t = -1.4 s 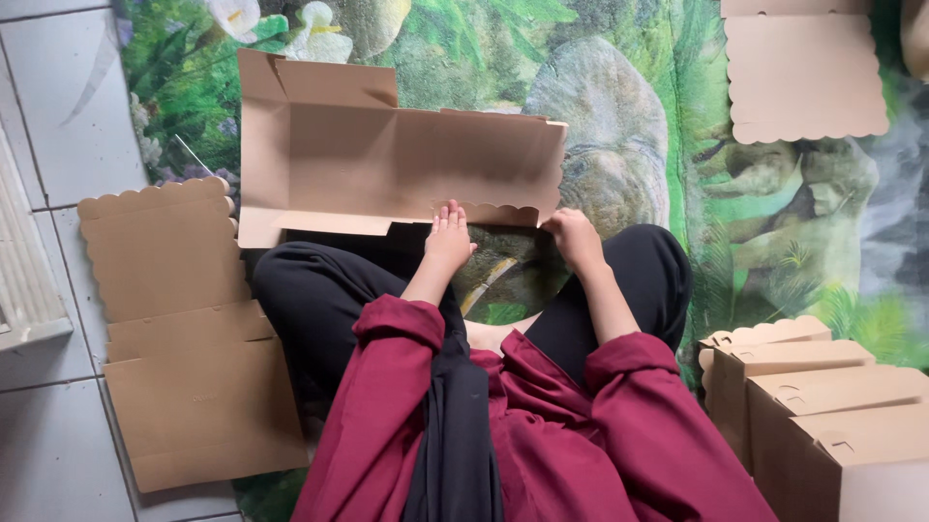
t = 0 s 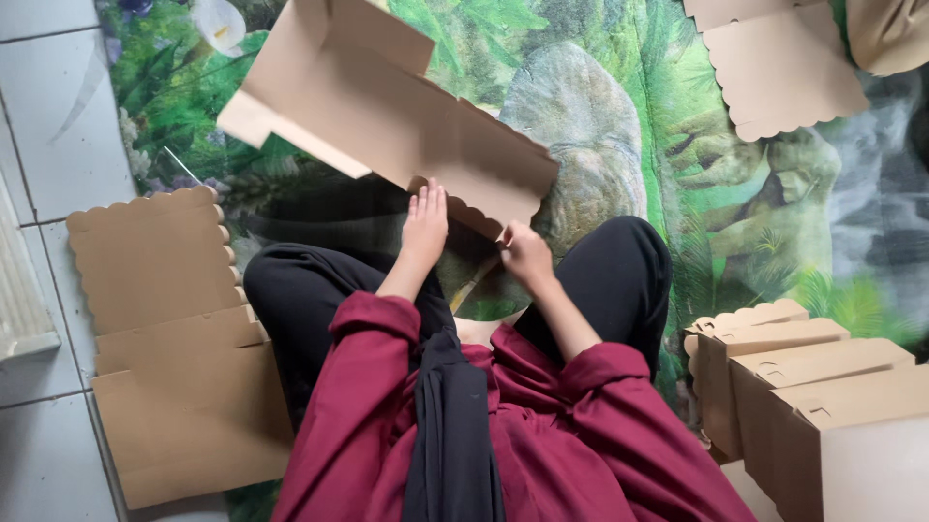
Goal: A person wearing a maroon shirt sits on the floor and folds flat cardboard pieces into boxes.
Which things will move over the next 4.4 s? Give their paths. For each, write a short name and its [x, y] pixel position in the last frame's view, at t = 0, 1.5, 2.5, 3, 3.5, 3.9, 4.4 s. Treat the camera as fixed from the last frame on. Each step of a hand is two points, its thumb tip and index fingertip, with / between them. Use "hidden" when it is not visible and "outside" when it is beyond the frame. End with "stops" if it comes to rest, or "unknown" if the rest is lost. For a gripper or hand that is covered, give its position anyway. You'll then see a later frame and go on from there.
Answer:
brown cardboard box blank with scalloped lid: [389, 116] [417, 127] [431, 115] [429, 119] [433, 120] [435, 186] [447, 183]
left hand: [443, 233]/[440, 187] [446, 269]/[449, 269] [446, 254]/[428, 240] [424, 263]/[415, 260] [425, 259]/[417, 257] [400, 214]/[404, 210] [446, 242]/[451, 243]
right hand: [498, 246]/[507, 243] [505, 255]/[505, 252] [499, 237]/[516, 210] [496, 241]/[492, 229] [493, 266]/[492, 240] [504, 300]/[506, 302] [532, 237]/[514, 229]

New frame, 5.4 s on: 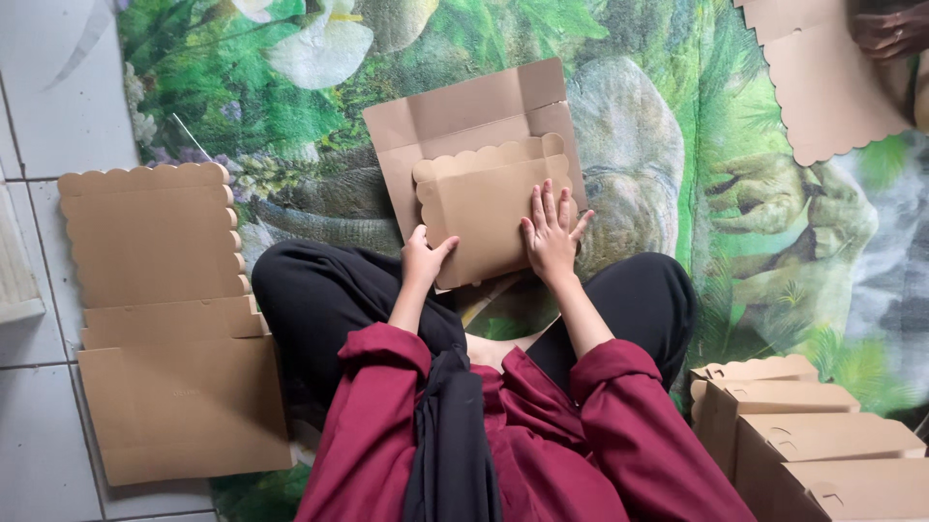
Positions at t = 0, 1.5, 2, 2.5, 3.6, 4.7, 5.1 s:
brown cardboard box blank with scalloped lid: [476, 177] [514, 217] [569, 183] [555, 172] [520, 179] [509, 159] [503, 180]
left hand: [454, 240]/[431, 238] [506, 345]/[524, 294] [301, 297]/[295, 283] [300, 305]/[304, 290] [301, 293]/[306, 282] [431, 239]/[425, 236] [451, 277]/[441, 278]
right hand: [522, 219]/[535, 190] [624, 322]/[616, 294] [691, 283]/[726, 232] [751, 123]/[807, 122] [552, 269]/[572, 233] [457, 297]/[460, 297] [477, 262]/[486, 271]

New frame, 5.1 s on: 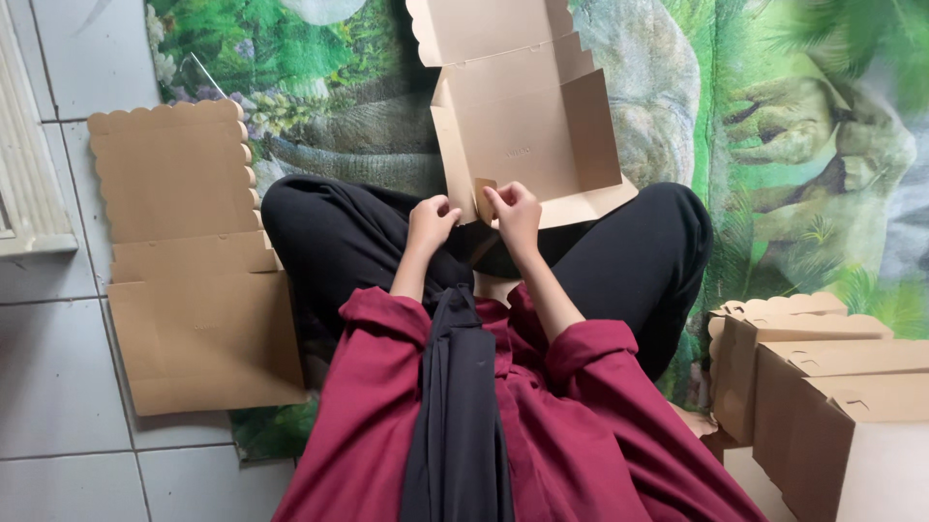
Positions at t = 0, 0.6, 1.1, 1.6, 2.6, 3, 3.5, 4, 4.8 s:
left hand: [460, 212]/[450, 214] [475, 210]/[469, 211] [478, 214]/[473, 216] [480, 217]/[474, 220] [475, 208]/[469, 209] [473, 208]/[467, 207] [466, 216]/[440, 204] [466, 205]/[480, 199] [458, 201]/[475, 198]
right hand: [484, 188]/[494, 199] [473, 201]/[478, 191] [496, 211]/[497, 208] [490, 210]/[488, 206] [481, 215]/[483, 205] [480, 216]/[480, 206] [480, 216]/[480, 208] [488, 221]/[488, 214] [483, 215]/[484, 209]

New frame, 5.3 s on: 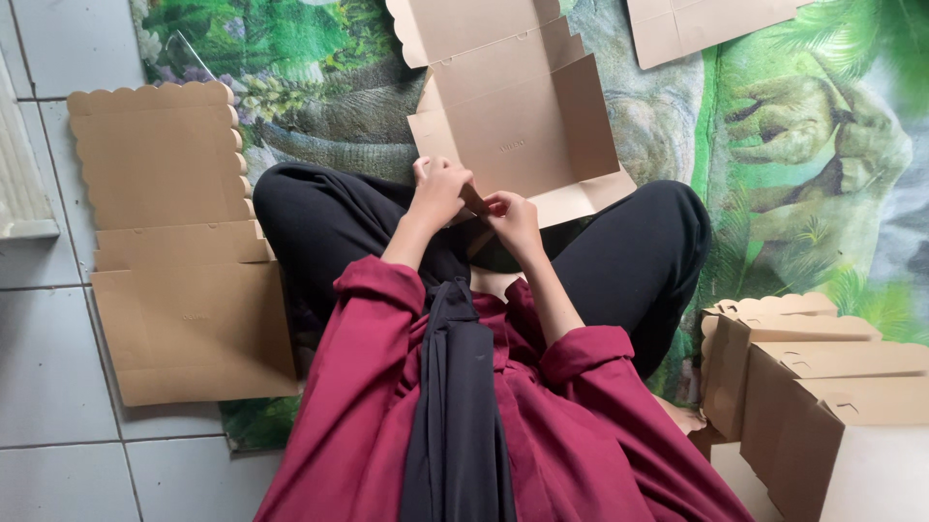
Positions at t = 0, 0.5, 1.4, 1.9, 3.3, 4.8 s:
left hand: [459, 200]/[469, 186] [459, 202]/[433, 191] [470, 202]/[457, 198] [471, 201]/[458, 194] [445, 195]/[439, 198] [440, 187]/[438, 190]
right hand: [484, 219]/[482, 203] [483, 204]/[488, 192] [471, 194]/[474, 190] [472, 193]/[474, 190] [449, 194]/[451, 190] [483, 181]/[483, 168]

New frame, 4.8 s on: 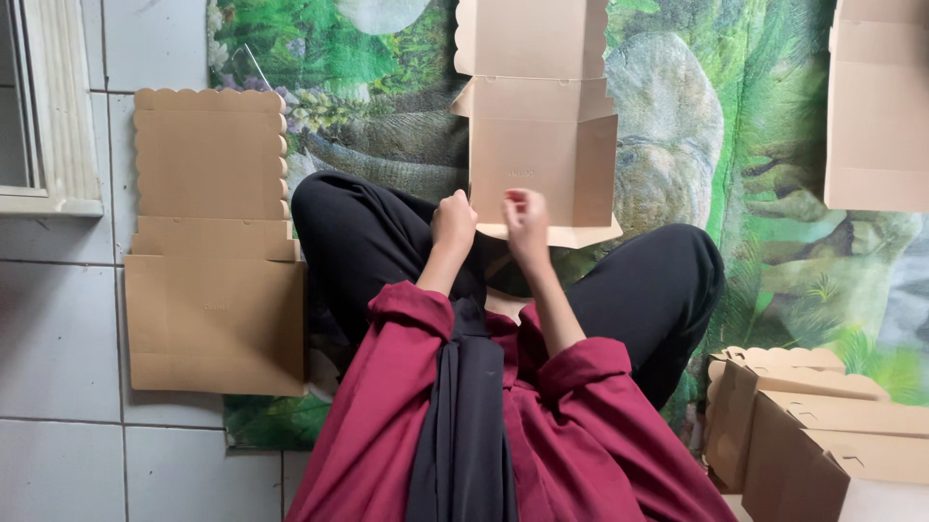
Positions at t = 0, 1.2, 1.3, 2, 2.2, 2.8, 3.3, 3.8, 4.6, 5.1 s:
brown cardboard box blank with scalloped lid: [537, 116] [538, 119] [537, 117] [534, 119] [532, 123] [529, 124] [519, 122] stops
left hand: [465, 206]/[463, 209] [469, 214]/[467, 212] [465, 215]/[462, 212] [459, 214]/[455, 213] [460, 219]/[440, 206] [570, 261]/[572, 262] [542, 235]/[540, 227] [531, 223]/[527, 214] stops
right hand: [508, 203]/[509, 191] [467, 209]/[470, 204] [465, 210]/[468, 205] [640, 207]/[651, 196] [603, 207]/[608, 203] [577, 230]/[586, 223] [568, 225]/[578, 217] [552, 222]/[558, 221] [573, 223]/[581, 213] [536, 229]/[539, 218]

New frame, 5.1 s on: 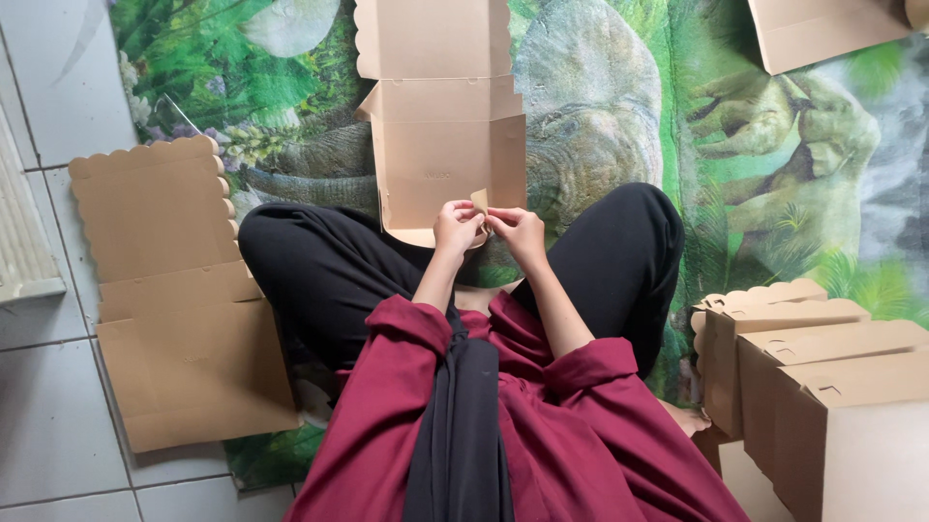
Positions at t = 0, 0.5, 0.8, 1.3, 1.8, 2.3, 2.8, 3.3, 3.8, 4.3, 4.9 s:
right hand: [486, 220]/[487, 209] [489, 218]/[487, 211] [490, 218]/[488, 213] [495, 219]/[500, 222] [492, 220]/[494, 216] [493, 221]/[491, 217] [490, 219]/[487, 212] stops

